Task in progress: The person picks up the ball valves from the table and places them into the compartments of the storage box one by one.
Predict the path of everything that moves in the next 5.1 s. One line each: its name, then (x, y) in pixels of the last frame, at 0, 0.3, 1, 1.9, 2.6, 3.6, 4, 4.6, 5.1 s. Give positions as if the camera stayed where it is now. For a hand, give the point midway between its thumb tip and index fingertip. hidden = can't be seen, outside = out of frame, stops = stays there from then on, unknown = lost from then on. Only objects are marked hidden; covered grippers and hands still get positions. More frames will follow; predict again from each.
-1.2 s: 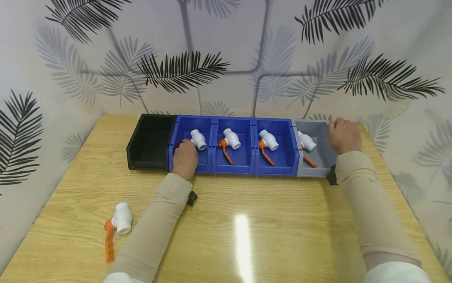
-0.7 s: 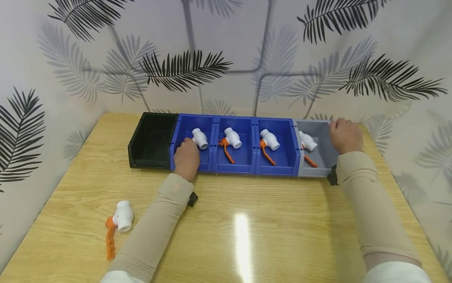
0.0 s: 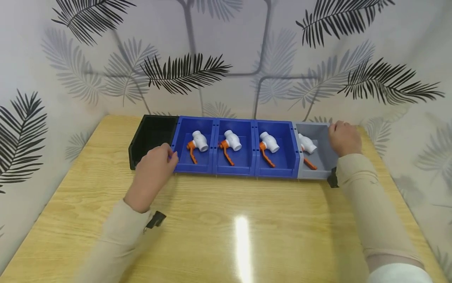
white ball valve with orange handle: (121, 222) (121, 222) (121, 222) (120, 222) (122, 210) (113, 187) (129, 161) (150, 137) (154, 132)
left hand: (180, 157) (149, 174) (120, 217) (125, 228) (124, 215) (114, 198) (126, 173) (150, 149) (155, 142)

